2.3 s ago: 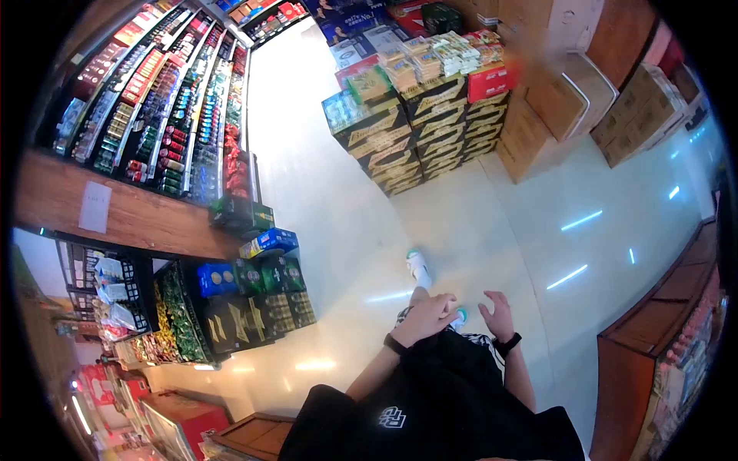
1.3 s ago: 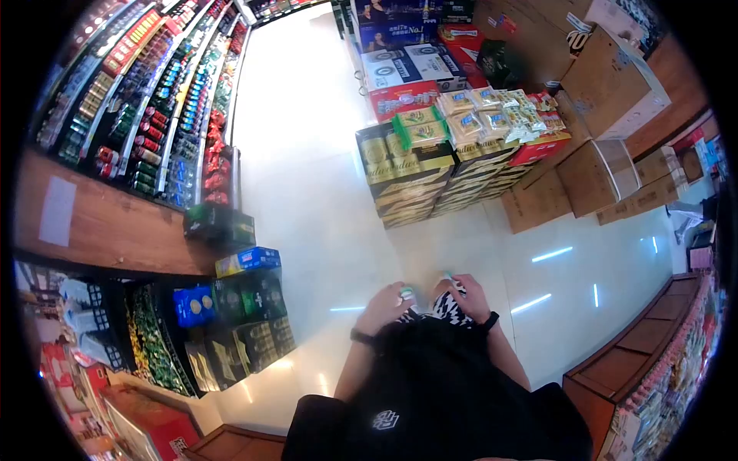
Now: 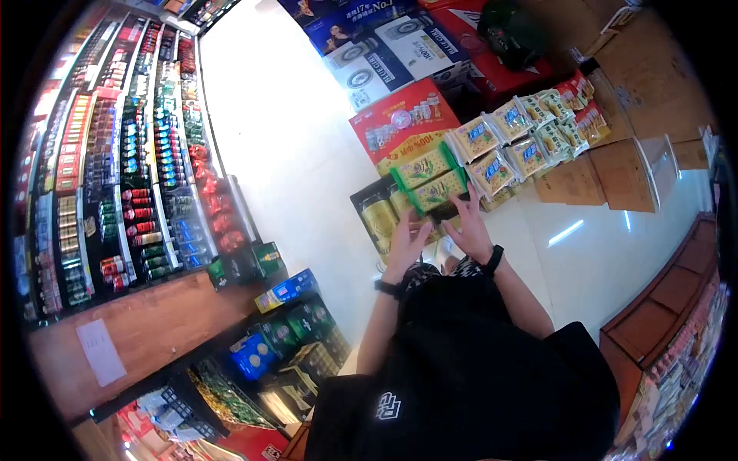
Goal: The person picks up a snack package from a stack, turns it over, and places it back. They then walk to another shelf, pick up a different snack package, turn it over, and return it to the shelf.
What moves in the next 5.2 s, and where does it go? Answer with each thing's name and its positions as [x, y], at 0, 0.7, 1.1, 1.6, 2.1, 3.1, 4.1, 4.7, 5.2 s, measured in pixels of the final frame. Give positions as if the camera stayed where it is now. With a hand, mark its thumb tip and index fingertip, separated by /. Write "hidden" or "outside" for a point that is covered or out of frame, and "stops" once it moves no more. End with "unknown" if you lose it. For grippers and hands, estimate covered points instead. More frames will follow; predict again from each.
green and yellow cracker packet: [438, 190] [421, 232] [423, 278] [453, 344] [475, 411] [514, 458] [602, 427] [617, 423] [613, 427]
left hand: [429, 223]/[415, 204] [404, 234]/[393, 229] [409, 273]/[408, 262] [444, 332]/[461, 313] [479, 402]/[492, 393] outside/[530, 460] [617, 429]/[617, 424] [629, 422]/[629, 421] [625, 426]/[623, 429]
right hand: [445, 220]/[454, 189] [436, 240]/[450, 225] [437, 288]/[444, 287] [456, 366]/[471, 364] [467, 430]/[469, 436] outside [594, 437]/[591, 436] [612, 432]/[609, 431] [611, 435]/[605, 437]

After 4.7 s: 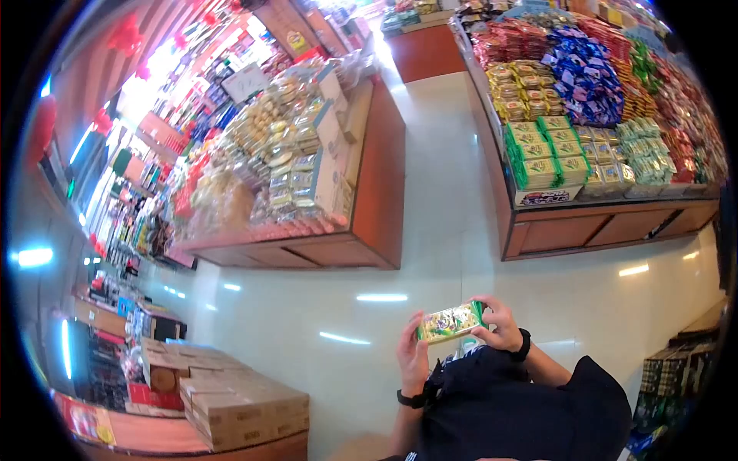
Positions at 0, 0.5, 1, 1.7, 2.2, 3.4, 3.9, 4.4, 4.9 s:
green and yellow cracker packet: [450, 323] [455, 300] [444, 282] [474, 238] [517, 161] [533, 159] stops
left hand: [426, 335]/[419, 315] [428, 299]/[428, 278] [413, 268]/[423, 247] [454, 220]/[456, 203] [511, 152]/[500, 145] [512, 137]/[496, 137] [492, 206]/[475, 213] [516, 281]/[498, 289] [524, 360]/[511, 366]
right hand: [472, 330]/[474, 323] [470, 306]/[484, 306] [447, 291]/[467, 293] [483, 241]/[498, 239] [534, 151]/[537, 144] [529, 136]/[530, 130] [517, 205]/[509, 196] [530, 268]/[520, 265] [530, 350]/[521, 355]

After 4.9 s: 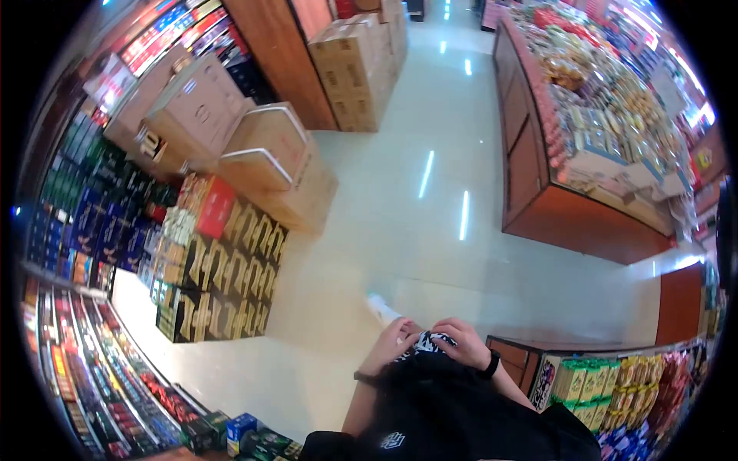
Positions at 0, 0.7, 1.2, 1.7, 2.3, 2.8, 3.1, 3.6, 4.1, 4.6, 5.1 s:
green and yellow cracker packet: hidden [164, 297] [164, 297] [164, 297] [164, 297] [164, 297] [163, 295] [166, 299] [176, 307] [210, 304] [288, 317]
left hand: [419, 334]/[413, 320] [314, 293]/[307, 283] [282, 300]/[277, 295] [252, 314]/[247, 312] [187, 317]/[184, 315] [169, 307]/[169, 310] [168, 307]/[171, 309] [168, 311]/[171, 312] [174, 317]/[177, 318] [204, 313]/[207, 309] [282, 321]/[281, 309]
right hand: [437, 339]/[435, 329] [342, 276]/[340, 270] [304, 262]/[302, 257] [255, 282]/[253, 280] [202, 309]/[197, 302] [178, 311]/[170, 299] [171, 308]/[164, 295] [177, 312]/[173, 305] [185, 313]/[184, 294] [213, 302]/[216, 296] [296, 324]/[308, 305]

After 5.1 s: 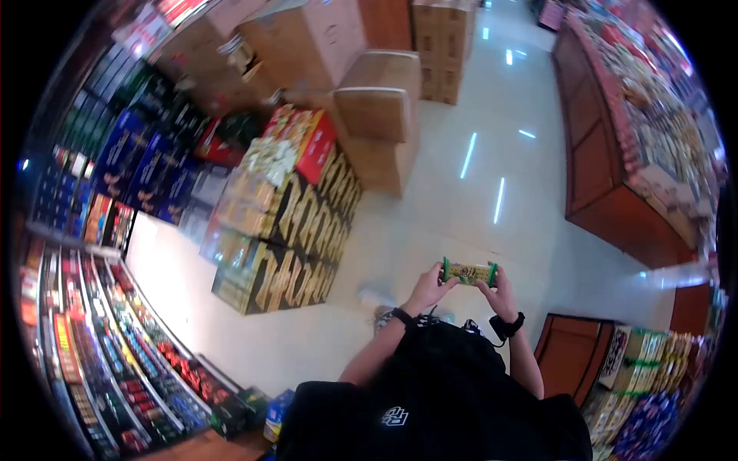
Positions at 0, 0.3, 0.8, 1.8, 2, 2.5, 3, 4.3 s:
green and yellow cracker packet: [469, 273] [534, 306] [579, 357] [642, 364] [649, 366] [670, 358] [670, 353] [667, 351]
left hand: [458, 278]/[446, 265] [512, 309]/[514, 277] [557, 346]/[577, 323] [621, 354]/[634, 342] [631, 356]/[644, 344] [655, 339]/[661, 341] [650, 339]/[658, 335] [585, 341]/[590, 327]
right hand: [478, 280]/[488, 260] [527, 318]/[550, 300] [557, 368]/[575, 367] [618, 372]/[624, 375] [623, 371]/[627, 380] [649, 361]/[651, 368] [647, 356]/[649, 364] [587, 349]/[585, 346]

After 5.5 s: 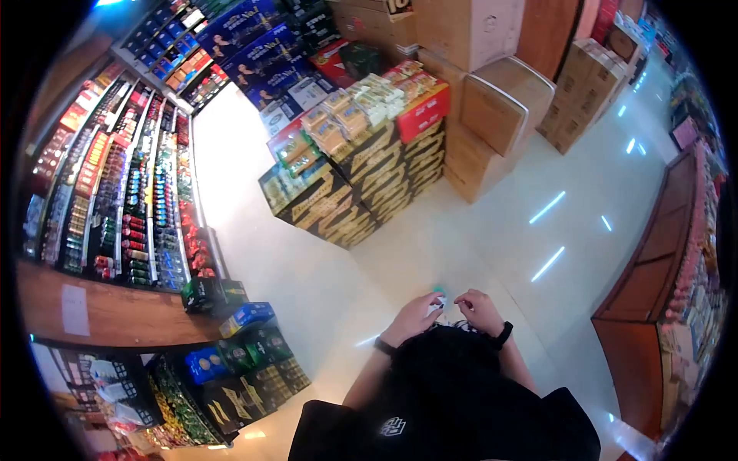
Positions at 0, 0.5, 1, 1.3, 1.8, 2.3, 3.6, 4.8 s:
green and yellow cracker packet: [302, 160] [302, 160] [302, 160] [302, 160] [299, 163] [317, 189] [513, 347] [553, 442]
left hand: [441, 308]/[441, 291] [384, 270]/[378, 258] [326, 204]/[318, 194] [308, 185]/[297, 178] [297, 173]/[290, 170] [309, 189]/[309, 196] [518, 330]/[523, 326] [549, 425]/[558, 422]
right hand: [461, 300]/[457, 299] [405, 256]/[405, 257] [344, 206]/[343, 204] [314, 184]/[314, 168] [311, 182]/[311, 163] [329, 200]/[340, 183] [490, 365]/[497, 370] [527, 450]/[526, 454]

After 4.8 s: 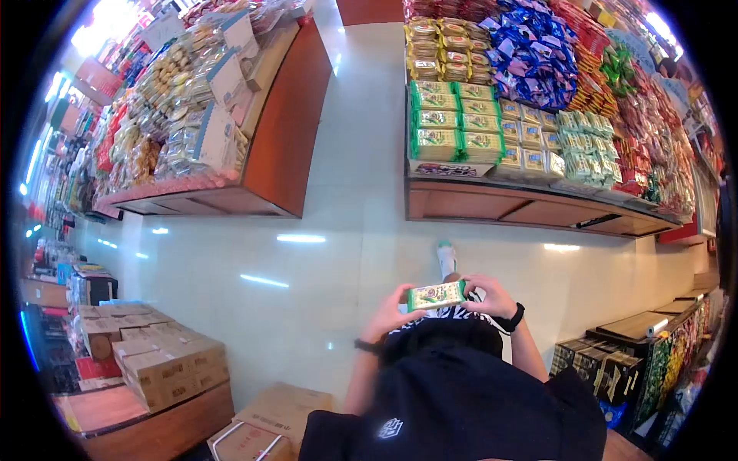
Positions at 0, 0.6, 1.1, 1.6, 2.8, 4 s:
green and yellow cracker packet: [437, 296] [452, 176] [444, 98] [437, 78] [432, 73] hidden
left hand: [425, 312]/[413, 284] [437, 206]/[425, 179] [430, 111]/[406, 98] [424, 92]/[411, 79] [406, 216]/[394, 211] [408, 408]/[396, 410]
right hand: [466, 304]/[469, 292] [477, 188]/[478, 178] [454, 113]/[455, 94] [436, 93]/[449, 77] [424, 213]/[417, 213] [409, 405]/[405, 412]

